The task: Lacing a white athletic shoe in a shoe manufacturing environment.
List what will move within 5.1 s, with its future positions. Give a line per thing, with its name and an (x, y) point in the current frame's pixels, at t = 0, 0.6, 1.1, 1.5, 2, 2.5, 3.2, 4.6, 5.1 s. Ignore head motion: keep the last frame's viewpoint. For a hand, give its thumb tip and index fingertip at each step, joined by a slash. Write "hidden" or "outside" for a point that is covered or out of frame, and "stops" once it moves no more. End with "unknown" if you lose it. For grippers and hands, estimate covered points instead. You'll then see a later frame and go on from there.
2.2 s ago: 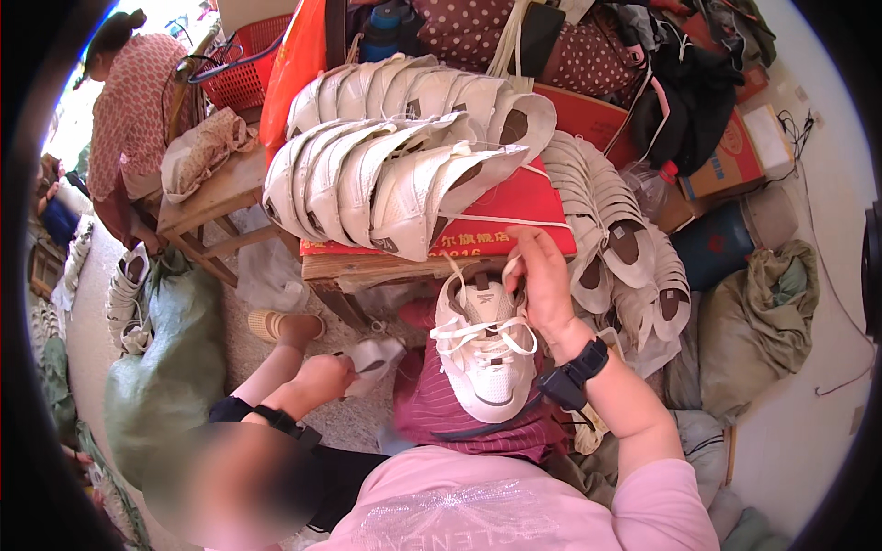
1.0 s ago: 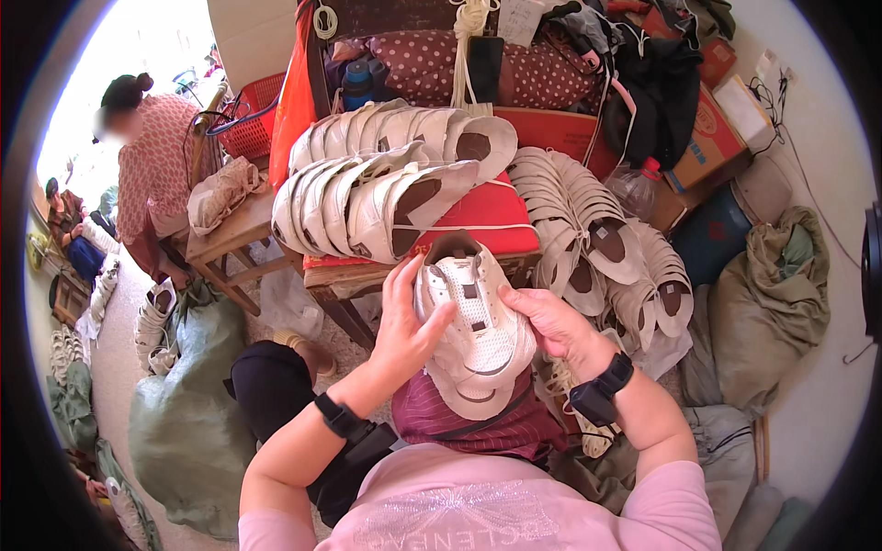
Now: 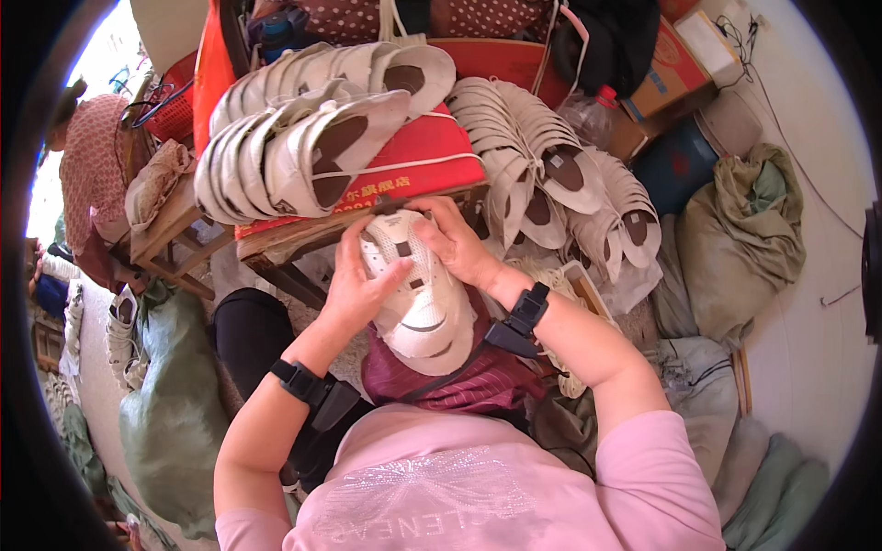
white shoelace: hidden hidden hidden hidden (507, 260) (440, 268) (425, 306) (416, 279) (417, 279)
left hand: (404, 263)/(365, 219) (386, 347)/(373, 324) (375, 356)/(367, 351) (374, 347)/(370, 342) (405, 325)/(393, 325) (439, 331)/(443, 296) (428, 326)/(435, 314) (401, 305)/(408, 278) (401, 304)/(409, 283)
right hand: (416, 227)/(412, 205) (544, 322)/(547, 323) (534, 309)/(539, 310) (553, 286)/(553, 289) (501, 251)/(496, 253) (442, 313)/(423, 310) (445, 301)/(421, 300) (429, 282)/(433, 272) (427, 280)/(434, 270)

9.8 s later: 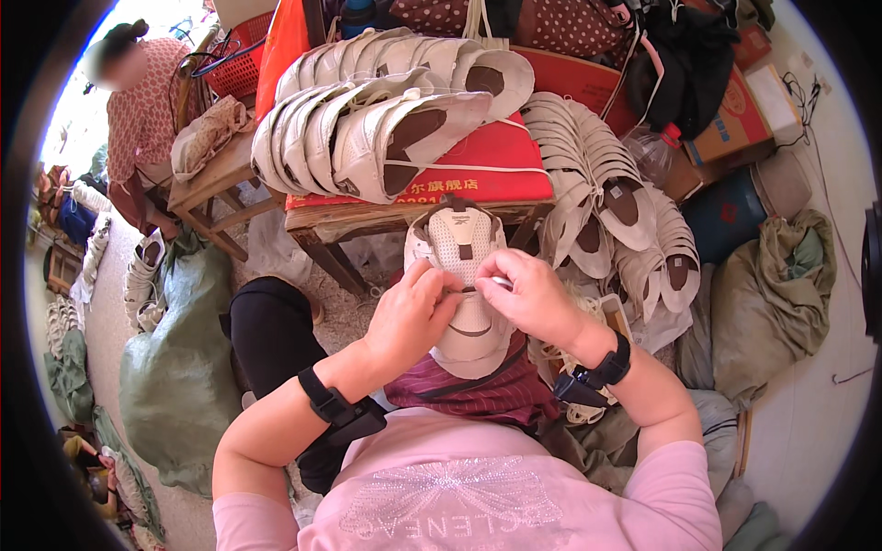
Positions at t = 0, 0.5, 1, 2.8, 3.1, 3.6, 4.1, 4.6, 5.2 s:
white shoelace: (488, 282) (470, 290) (409, 293) (477, 287) (476, 287) (477, 287) (475, 287) (453, 289) (454, 287)
left hand: (457, 299)/(454, 287) (430, 291)/(431, 286) (132, 306)/(129, 308) (437, 302)/(430, 310) (442, 297)/(436, 309) (444, 298)/(433, 298) (439, 308)/(436, 278) (433, 300)/(436, 276) (439, 288)/(430, 280)
right hand: (481, 286)/(484, 279) (483, 296)/(482, 286) (535, 304)/(533, 309) (509, 276)/(505, 290) (512, 271)/(506, 281) (498, 284)/(499, 290) (495, 295)/(499, 304) (492, 296)/(497, 280) (492, 292)/(476, 260)

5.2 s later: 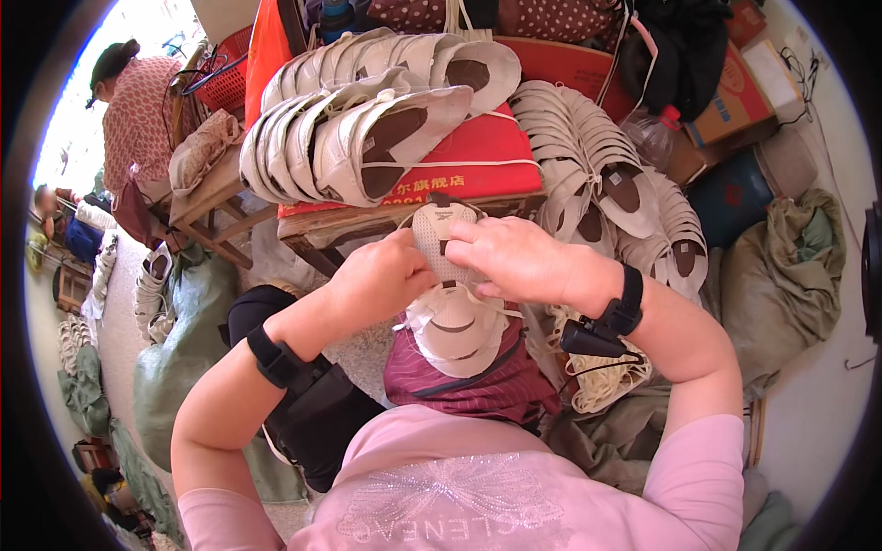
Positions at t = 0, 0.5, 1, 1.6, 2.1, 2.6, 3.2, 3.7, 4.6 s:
white shoelace: (444, 287) (459, 283) (461, 283) (450, 278) (426, 292) (562, 197) (421, 242) (416, 241) (375, 201)
left hand: (429, 288)/(420, 280) (438, 260)/(431, 263) (443, 260)/(436, 259) (441, 258)/(436, 260) (407, 242)/(416, 233) (488, 327)/(518, 313) (385, 187)/(425, 235) (407, 155)/(441, 210) (206, 193)/(220, 197)
right hand: (483, 289)/(464, 257) (487, 285)/(476, 262) (476, 276)/(487, 269) (456, 260)/(458, 264) (448, 277)/(448, 271) unknown

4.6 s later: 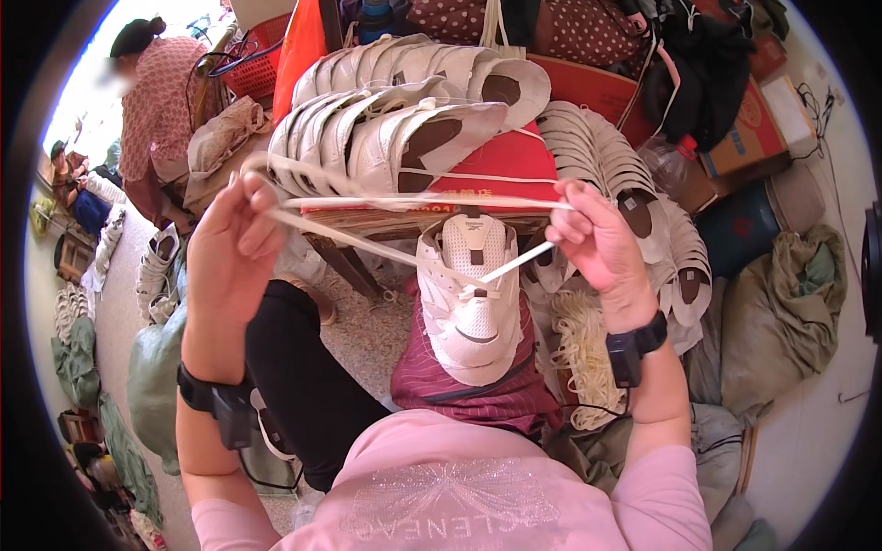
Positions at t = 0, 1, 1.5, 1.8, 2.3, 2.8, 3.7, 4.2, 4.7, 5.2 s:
white shoelace: (413, 207) (463, 287) (476, 288) (477, 288) (479, 291) (479, 290) (483, 287) (481, 285) (479, 284) (474, 283)
left hand: (237, 178)/(253, 184) (356, 276)/(358, 270) (440, 284)/(441, 295) (444, 294)/(443, 307) (447, 292)/(433, 292) (449, 293)/(435, 292) (458, 294)/(451, 289) (440, 296)/(448, 272) (454, 291)/(437, 280) (460, 256)/(452, 271)
right hand: (574, 190)/(562, 188) (561, 260)/(555, 253) (512, 289)/(511, 296) (513, 292)/(519, 301) (513, 289)/(523, 288) (518, 278)/(504, 267) (491, 259)/(493, 268) (497, 282)/(492, 265) (490, 275)/(488, 268) (485, 267)/(479, 267)

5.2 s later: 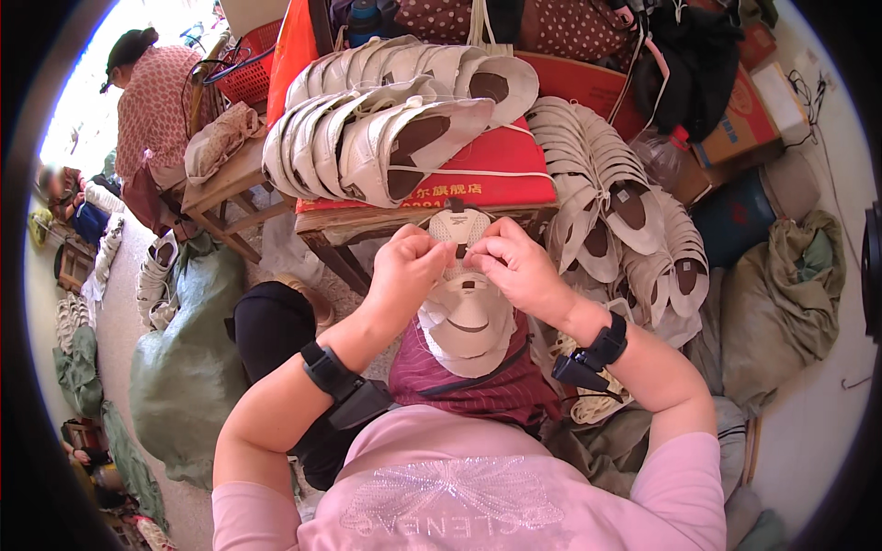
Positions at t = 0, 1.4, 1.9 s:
left hand: (452, 250)/(445, 265) (447, 288)/(451, 277) (451, 279)/(444, 270)

